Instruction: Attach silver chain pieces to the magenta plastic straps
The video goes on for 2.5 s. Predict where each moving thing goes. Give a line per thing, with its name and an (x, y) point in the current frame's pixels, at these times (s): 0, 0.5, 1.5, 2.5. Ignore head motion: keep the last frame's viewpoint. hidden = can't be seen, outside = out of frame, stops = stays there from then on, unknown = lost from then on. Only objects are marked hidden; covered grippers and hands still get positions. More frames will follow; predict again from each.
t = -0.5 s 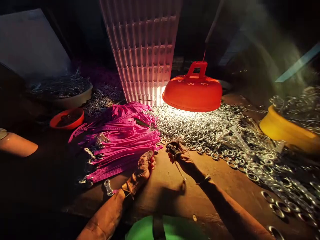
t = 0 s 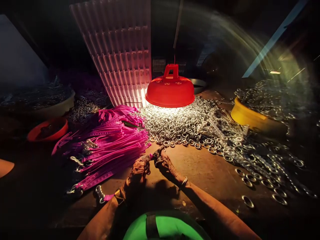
magenta plastic strap with metal hook: (109, 197) (106, 201) (122, 225) (107, 210)
silver chain piece: (170, 172) (175, 184) hidden hidden

